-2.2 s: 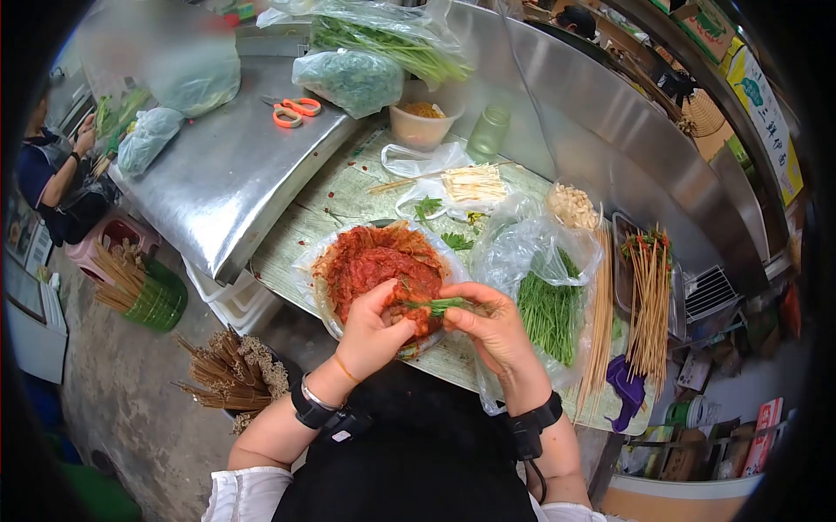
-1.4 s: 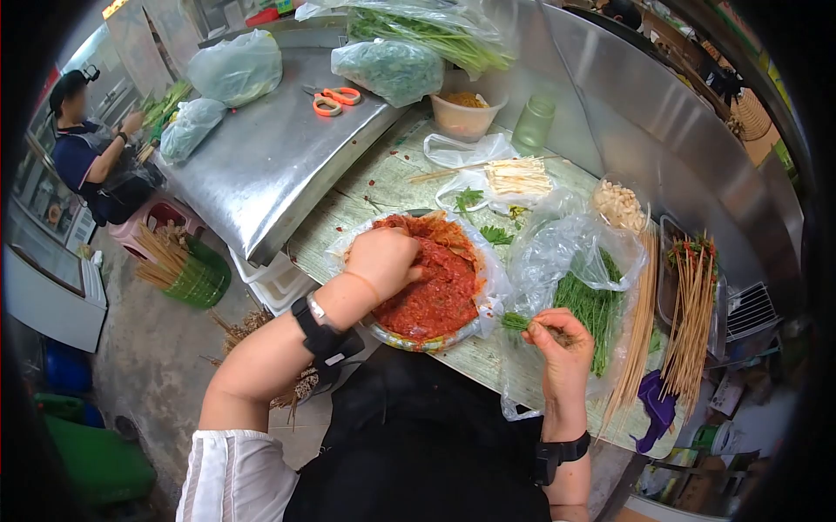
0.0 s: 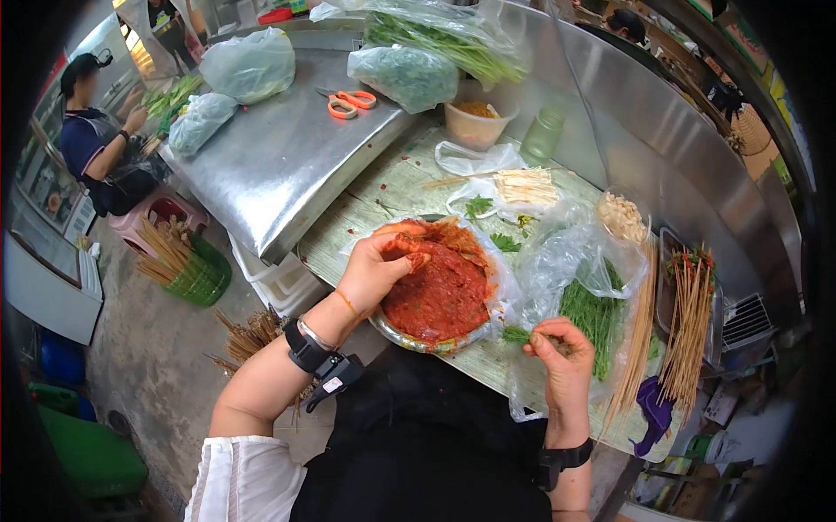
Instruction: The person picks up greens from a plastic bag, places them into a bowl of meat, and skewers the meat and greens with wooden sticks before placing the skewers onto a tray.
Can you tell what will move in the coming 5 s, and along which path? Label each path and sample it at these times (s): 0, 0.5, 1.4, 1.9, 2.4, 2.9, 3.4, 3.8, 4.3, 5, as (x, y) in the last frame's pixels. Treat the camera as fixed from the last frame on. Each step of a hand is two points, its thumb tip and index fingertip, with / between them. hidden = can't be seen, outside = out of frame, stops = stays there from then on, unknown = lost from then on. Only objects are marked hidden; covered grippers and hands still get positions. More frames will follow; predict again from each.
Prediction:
small bunch of green stems: (520, 335) (527, 339) (459, 300) (460, 281) (456, 275) (456, 263) (458, 267) (461, 286) stops
slice of red marinated meat: (406, 251) (417, 256) (447, 284) (445, 276) (444, 272) (440, 264) (443, 266) (447, 283) stops
pair of wooden skewers: hidden hidden hidden hidden hidden (656, 303) (553, 362) (586, 319) (590, 315) (602, 322)
left hand: (417, 258)/(425, 243) (422, 255)/(428, 240) (450, 281)/(461, 286) (447, 292)/(458, 271) (445, 287)/(449, 269) (440, 275)/(449, 255) (441, 276)/(447, 255) (441, 299)/(454, 279) (446, 302)/(458, 280) (439, 290)/(450, 275)
right hand: (533, 338)/(536, 333) (540, 339)/(543, 336) (477, 309)/(479, 299) (574, 289)/(580, 275) (642, 320)/(646, 324) (662, 298)/(657, 302) (525, 329)/(511, 330) (580, 287)/(556, 302) (581, 282)/(557, 300) (577, 289)/(554, 311)

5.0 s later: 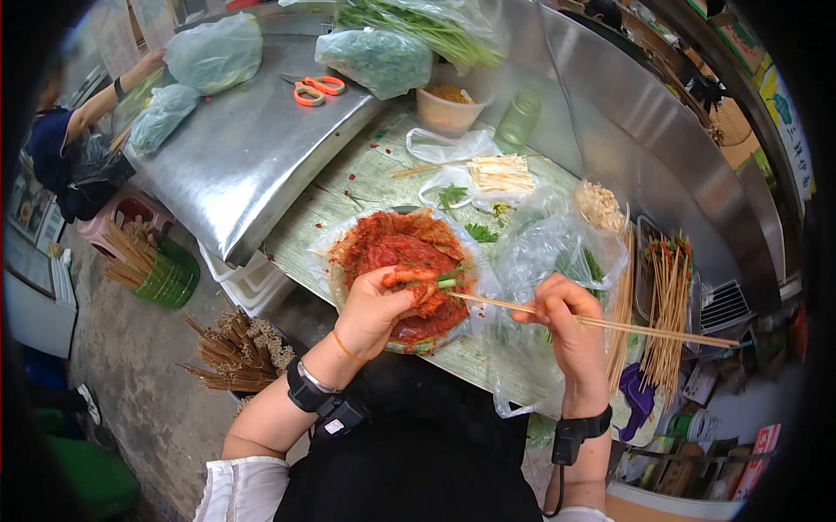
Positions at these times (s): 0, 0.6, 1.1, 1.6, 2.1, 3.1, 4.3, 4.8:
small bunch of green stems: (440, 283) (426, 261) (430, 245) (428, 253) (437, 263) (422, 256) hidden hidden
slice of red marinated meat: (423, 286) (407, 271) (411, 256) (409, 265) (417, 275) (406, 270) hidden hidden
pair of wooden skewers: (590, 321) (555, 353) (538, 367) (568, 334) (558, 333) (508, 393) hidden hidden
left hand: (416, 289)/(428, 273) (402, 279)/(410, 258) (406, 264)/(411, 243) (403, 271)/(411, 249) (412, 284)/(419, 261) (403, 286)/(408, 257) (377, 260)/(379, 226) (384, 261)/(388, 230)
right hand: (564, 287)/(540, 309) (552, 329)/(524, 337) (490, 343)/(475, 344) (560, 309)/(529, 302) (540, 311)/(515, 302) (456, 326)/(448, 315) (710, 321)/(708, 310) (661, 308)/(654, 301)

